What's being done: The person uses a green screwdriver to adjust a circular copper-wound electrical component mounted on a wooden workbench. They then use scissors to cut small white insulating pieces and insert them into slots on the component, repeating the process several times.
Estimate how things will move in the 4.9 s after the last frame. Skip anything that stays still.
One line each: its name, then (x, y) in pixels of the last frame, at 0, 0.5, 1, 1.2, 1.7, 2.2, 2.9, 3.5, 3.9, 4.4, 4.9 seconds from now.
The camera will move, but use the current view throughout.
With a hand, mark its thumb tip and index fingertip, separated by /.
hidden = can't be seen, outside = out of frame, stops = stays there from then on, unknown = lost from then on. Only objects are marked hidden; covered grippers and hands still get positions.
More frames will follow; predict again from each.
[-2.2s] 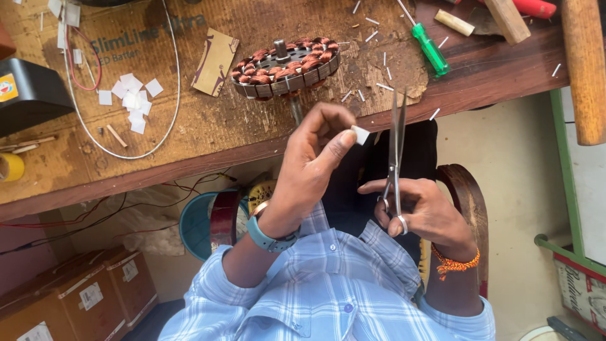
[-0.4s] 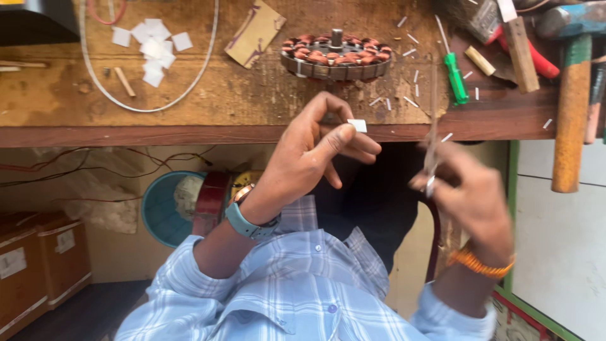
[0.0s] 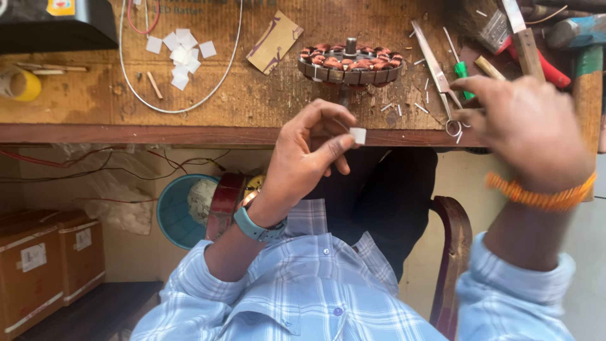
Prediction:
small white insulating piece: (358, 135) hidden hidden hidden (365, 154) (366, 143) hidden hidden (361, 166) (365, 167) (368, 169)
left hand: (350, 138)/(349, 126) (346, 152)/(347, 149) (364, 157)/(367, 155) (362, 156)/(362, 153) (357, 154)/(357, 148) (358, 147)/(362, 137) (352, 149)/(357, 142) (367, 178)/(366, 169) (357, 167)/(354, 162) (354, 156)/(352, 147) (359, 185)/(373, 158)
right hand: (456, 114)/(455, 86) (357, 152)/(363, 147) (371, 155)/(384, 156) (366, 153)/(381, 154) (365, 152)/(376, 144) (374, 143)/(376, 141) (360, 145)/(371, 139) (368, 172)/(381, 167) (361, 171)/(369, 160) (363, 149)/(368, 146) (376, 167)/(376, 167)

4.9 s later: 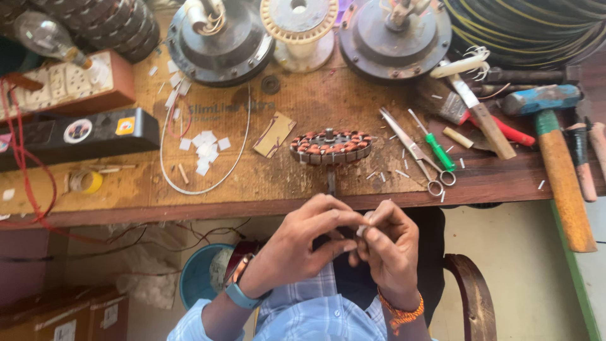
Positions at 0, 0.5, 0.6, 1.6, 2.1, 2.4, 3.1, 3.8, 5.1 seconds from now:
small white insulating piece: (361, 230) (349, 231) (352, 228) (410, 225) (380, 152) (359, 158) (348, 166) (358, 175) (341, 179)
copper-wound circular stator: (330, 148) (330, 148) (330, 148) (334, 147) (336, 151) (330, 150) (335, 146) (344, 152) (332, 156)
left hand: (352, 246)/(360, 221) (343, 235)/(343, 224) (345, 231)/(340, 223) (319, 160)/(317, 122) (345, 163)/(325, 106) (340, 166)/(337, 115) (339, 160)/(344, 124) (346, 164)/(348, 134) (335, 169)/(344, 140)
right hand: (370, 228)/(372, 228) (359, 227)/(358, 227) (360, 225)/(359, 225) (415, 225)/(418, 221) (380, 148)/(388, 145) (362, 154)/(367, 154) (351, 166)/(356, 166) (360, 173)/(368, 172) (344, 176)/(354, 177)

